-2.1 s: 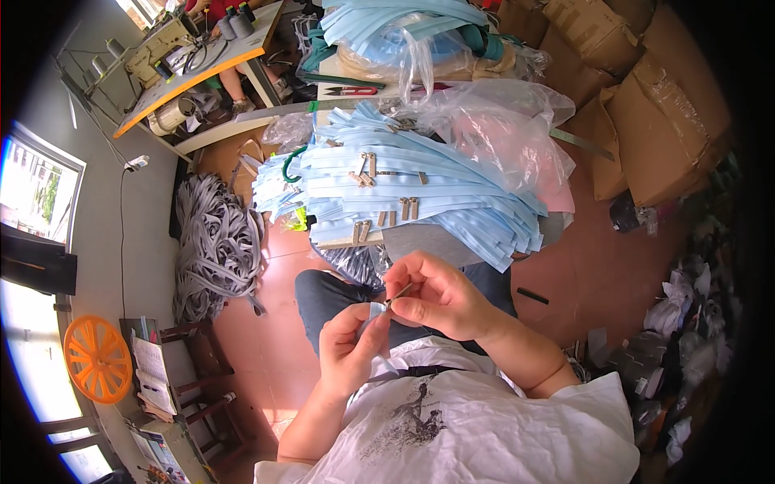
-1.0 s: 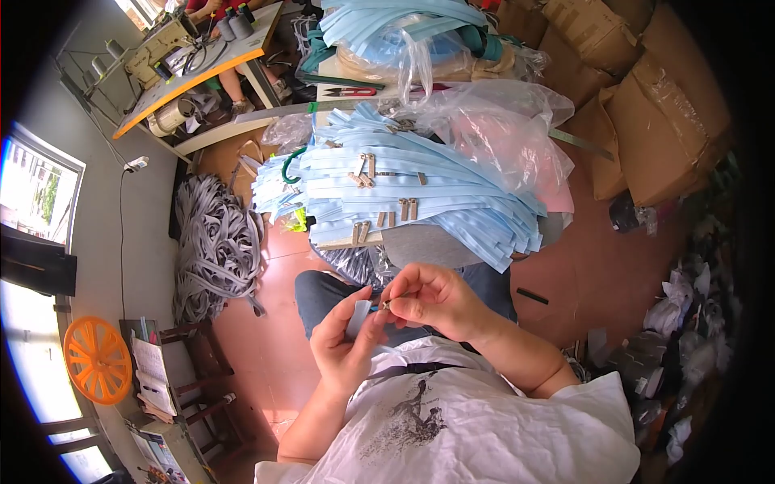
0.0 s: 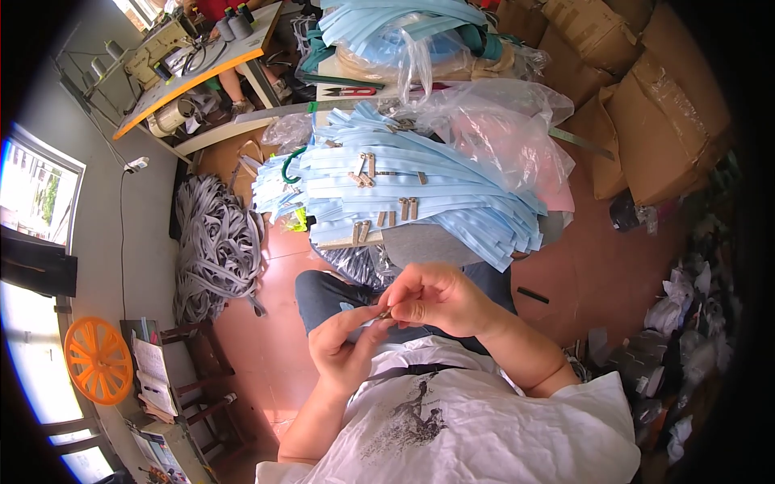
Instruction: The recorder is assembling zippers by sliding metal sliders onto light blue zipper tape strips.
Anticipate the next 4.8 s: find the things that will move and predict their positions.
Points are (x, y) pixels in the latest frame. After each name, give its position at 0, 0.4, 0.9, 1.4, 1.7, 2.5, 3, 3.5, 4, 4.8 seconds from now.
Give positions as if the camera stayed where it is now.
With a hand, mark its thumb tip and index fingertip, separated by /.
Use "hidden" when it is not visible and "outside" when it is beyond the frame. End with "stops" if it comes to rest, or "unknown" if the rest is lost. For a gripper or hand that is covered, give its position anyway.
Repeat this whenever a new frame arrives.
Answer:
light blue zipper tape strip: (357, 333) (357, 328) (338, 341) (360, 323) (365, 318) (374, 314) (373, 314) (378, 307) (376, 307) (366, 308)
metal zipper slider: (385, 313) (381, 306) (386, 302) (389, 301) (389, 300) (388, 310) (388, 304) (396, 286) (389, 288) (344, 286)
left hand: (381, 318)/(376, 310) (381, 316)/(373, 305) (369, 350)/(370, 315) (371, 316)/(382, 327) (364, 312)/(377, 312) (377, 317)/(379, 321) (379, 314)/(380, 307) (386, 316)/(384, 298) (386, 315)/(382, 302) (338, 302)/(342, 291)
right hand: (397, 314)/(392, 305) (394, 303)/(389, 294) (397, 300)/(390, 294) (399, 300)/(389, 293) (400, 299)/(390, 292) (397, 306)/(395, 304) (395, 305)/(388, 292) (397, 301)/(397, 278) (393, 305)/(388, 276) (376, 317)/(379, 309)

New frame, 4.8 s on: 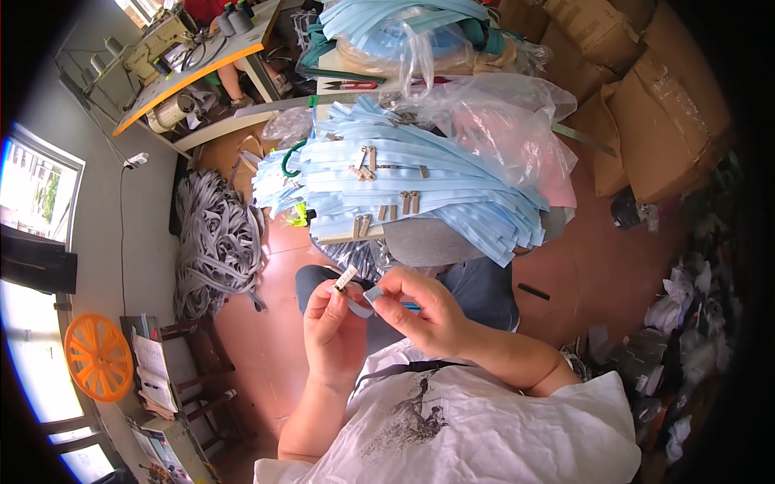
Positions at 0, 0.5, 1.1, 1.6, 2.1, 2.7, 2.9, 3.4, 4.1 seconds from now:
light blue zipper tape strip: (366, 302) (365, 303) (366, 308) (369, 306) (378, 313) (380, 317) (380, 309) (382, 311) (380, 303)
metal zipper slider: (344, 281) (355, 294) (365, 299) (369, 301) (380, 333) (385, 326) (385, 328) (390, 338) (395, 343)
left hand: (338, 297)/(341, 286) (345, 307)/(345, 296) (350, 312)/(350, 301) (360, 314)/(357, 304) (376, 339)/(367, 332) (377, 334)/(373, 326) (377, 333)/(372, 325) (375, 339)/(376, 334) (378, 344)/(380, 341)
right hand: (376, 312)/(380, 304) (372, 308)/(381, 300) (375, 310)/(387, 303) (377, 309)/(387, 302) (386, 332)/(387, 326) (389, 328)/(390, 317) (389, 330)/(392, 319) (390, 339)/(392, 327) (394, 347)/(393, 332)

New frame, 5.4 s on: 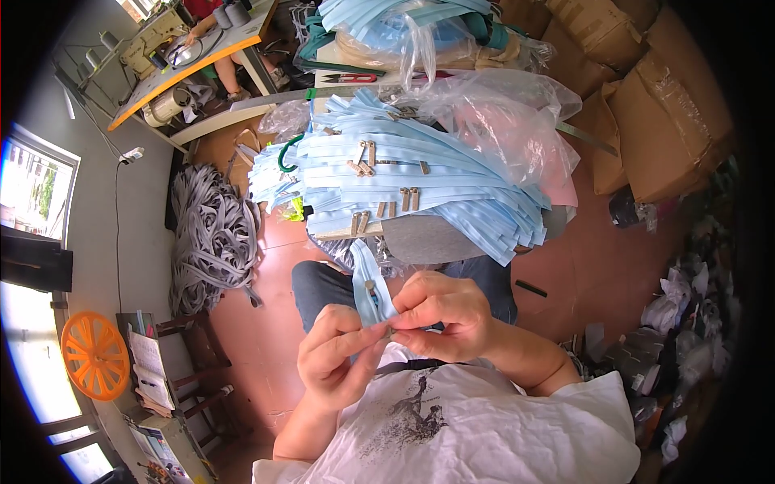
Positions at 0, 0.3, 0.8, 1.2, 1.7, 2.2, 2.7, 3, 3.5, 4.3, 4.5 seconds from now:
light blue zipper tape strip: (369, 286) (373, 296) (379, 298) (375, 310) (371, 310) (369, 315) (356, 294) (387, 215) (377, 223) stops
metal zipper slider: (392, 329) (390, 327) (387, 325) (391, 317) (383, 307) (377, 298) (384, 301) (367, 218) stops
light blue zipper tape strip: hidden hidden hidden hidden hidden hidden hidden hidden hidden (379, 301) (410, 279)
left hand: (380, 341)/(380, 328) (381, 336)/(380, 327) (376, 336)/(368, 321) (373, 326)/(369, 321) (356, 320)/(357, 320) (367, 299)/(376, 298) (311, 272)/(331, 278) (309, 184)/(321, 208) (343, 252)/(340, 240) (354, 278)/(373, 231) (370, 283)/(402, 241)
right hand: (397, 340)/(400, 324) (396, 334)/(398, 324) (392, 339)/(395, 318) (387, 332)/(388, 310) (385, 333)/(387, 315) (383, 314)/(384, 319) (405, 308)/(400, 317) (461, 239)/(468, 228) (499, 126)/(500, 115) (417, 306)/(413, 296) (425, 303)/(422, 290)

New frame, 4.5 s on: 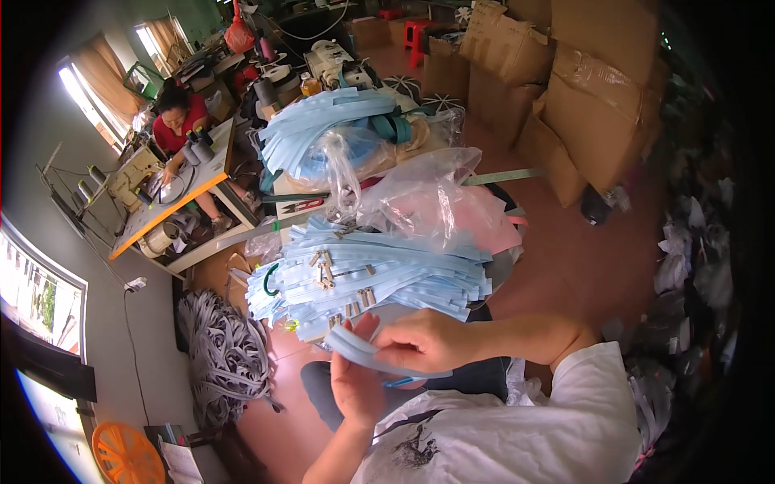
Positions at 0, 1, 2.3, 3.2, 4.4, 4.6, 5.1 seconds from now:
light blue zipper tape strip: (369, 356) (336, 380) (341, 383) (358, 378) (365, 375) (355, 374) (363, 369)
metal zipper slider: hidden hidden hidden (484, 232) (385, 333) stops
left hand: (339, 365)/(357, 331) (329, 375)/(351, 364) (335, 374)/(360, 369) (337, 370)/(350, 367) (363, 377)/(363, 373) (352, 375)/(353, 369) (359, 380)/(358, 373)
right hand: (387, 370)/(382, 362) (398, 212)/(387, 207) (418, 209)/(412, 203) (491, 230)/(483, 226) (387, 347)/(381, 341) stops

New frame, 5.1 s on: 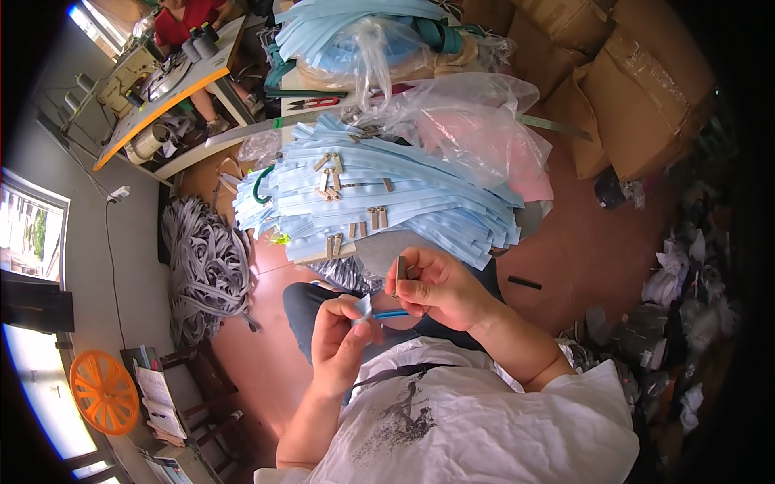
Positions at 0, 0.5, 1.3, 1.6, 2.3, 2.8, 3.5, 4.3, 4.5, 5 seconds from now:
light blue zipper tape strip: (363, 310) (366, 313) (362, 317) (364, 317) (367, 312) (364, 315) (370, 318) (370, 322) (370, 322) (376, 340)
metal zipper slider: (402, 270) (400, 276) (389, 286) (389, 286) (386, 298) (375, 308) (375, 313) (369, 315) (368, 319) (360, 317)
left hand: (356, 323)/(356, 313) (376, 324)/(360, 302) (379, 321)/(364, 300) (380, 322)/(365, 301) (376, 322)/(365, 307) (371, 324)/(360, 313) (363, 319)/(361, 319) (356, 318)/(359, 316) (362, 322)/(361, 319) (350, 319)/(354, 316)
right hand: (405, 287)/(394, 278) (398, 293)/(393, 282) (387, 307)/(385, 292) (387, 305)/(385, 291) (390, 306)/(384, 298) (385, 309)/(376, 300) (381, 324)/(376, 309) (377, 322)/(379, 309) (374, 330)/(378, 314) (366, 328)/(369, 316)

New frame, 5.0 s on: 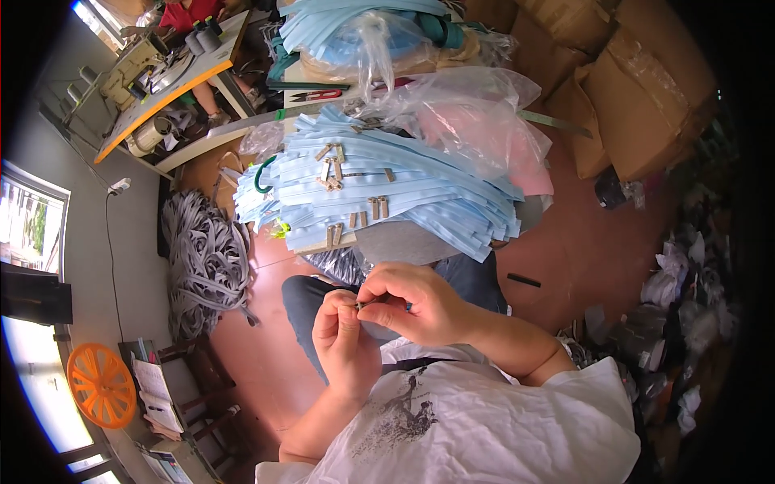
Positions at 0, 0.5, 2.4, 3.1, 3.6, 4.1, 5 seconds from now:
light blue zipper tape strip: (375, 329) (370, 317) (366, 297) (355, 297) (365, 314) (364, 346) (362, 307)
metal zipper slider: (360, 306) (368, 313) (372, 328) (367, 323) (364, 336) (359, 353) (360, 338)
left hand: (349, 308)/(353, 305) (358, 308)/(360, 308) (364, 325)/(366, 323) (361, 327)/(355, 319) (363, 332)/(358, 328) (345, 347)/(352, 347) (356, 345)/(356, 335)
right hand: (365, 317)/(369, 304) (372, 322)/(384, 310) (372, 342)/(384, 329) (375, 342)/(393, 319) (372, 347)/(394, 330) (361, 363)/(390, 352) (368, 353)/(370, 332)

